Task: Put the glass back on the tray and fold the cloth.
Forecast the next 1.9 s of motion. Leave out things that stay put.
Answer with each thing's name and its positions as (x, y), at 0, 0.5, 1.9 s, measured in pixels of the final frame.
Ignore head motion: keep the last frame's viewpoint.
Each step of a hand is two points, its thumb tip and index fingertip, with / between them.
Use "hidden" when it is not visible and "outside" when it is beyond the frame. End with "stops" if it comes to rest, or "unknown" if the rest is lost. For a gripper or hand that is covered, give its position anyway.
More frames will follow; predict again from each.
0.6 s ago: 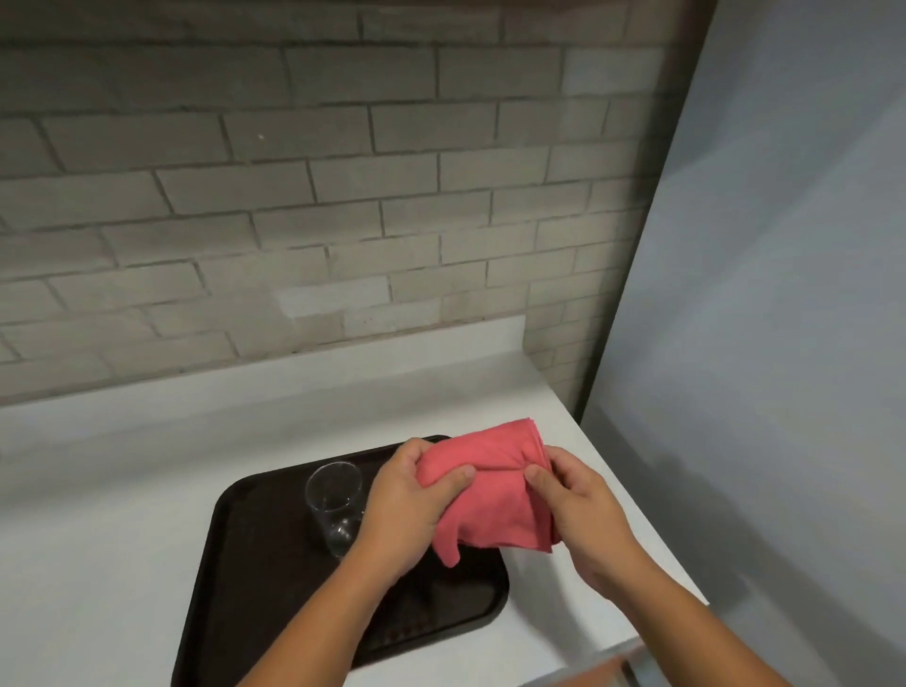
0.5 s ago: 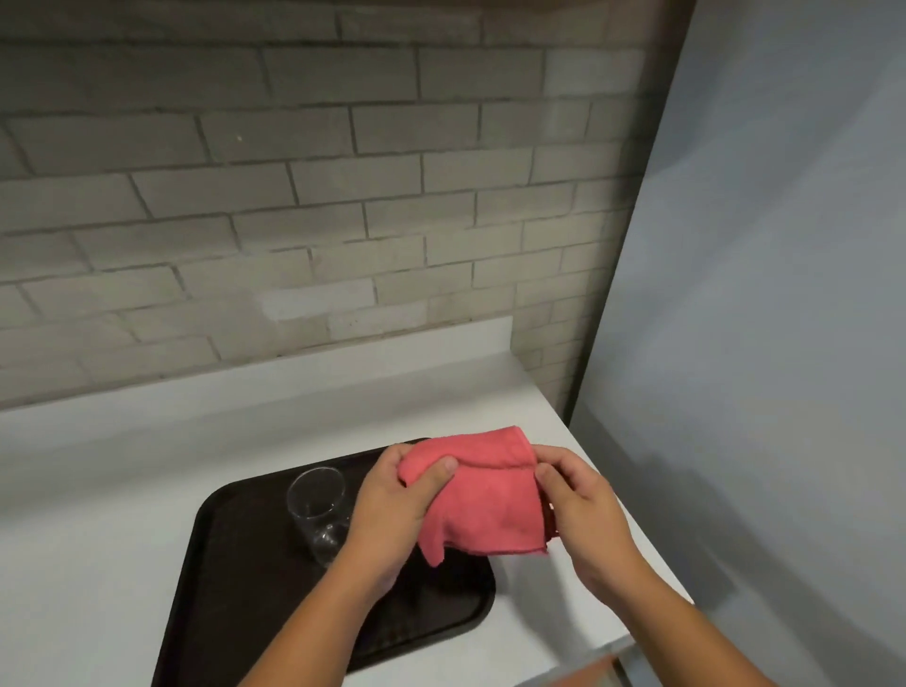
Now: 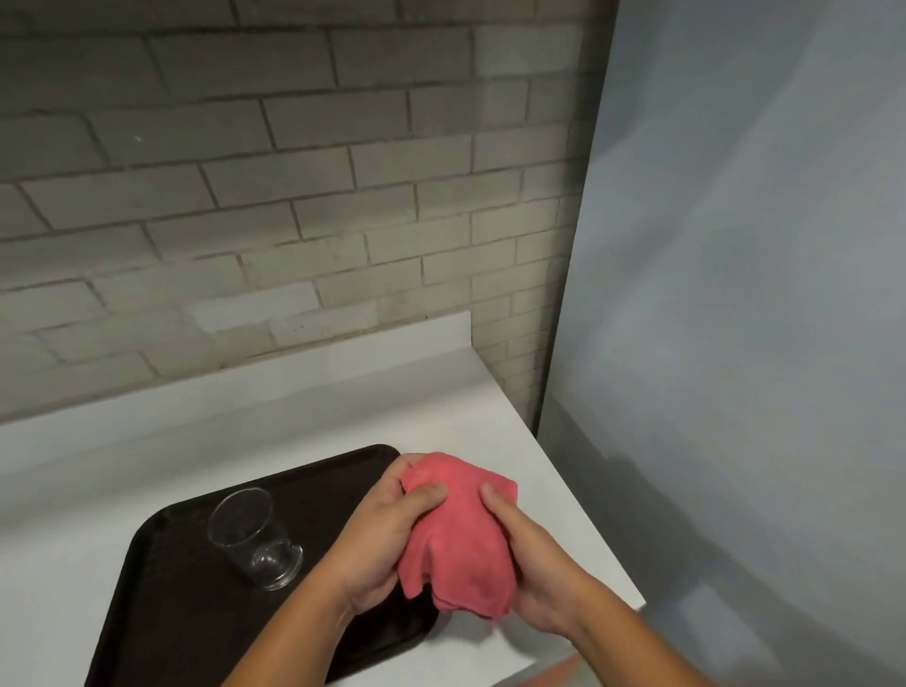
pink-red cloth: (459, 535) (492, 513) (498, 524)
left hand: (446, 487)/(447, 472) (441, 488)/(437, 472) (494, 550)/(465, 498)
right hand: (475, 488)/(441, 509) (519, 467)/(530, 490) (511, 520)/(518, 476)

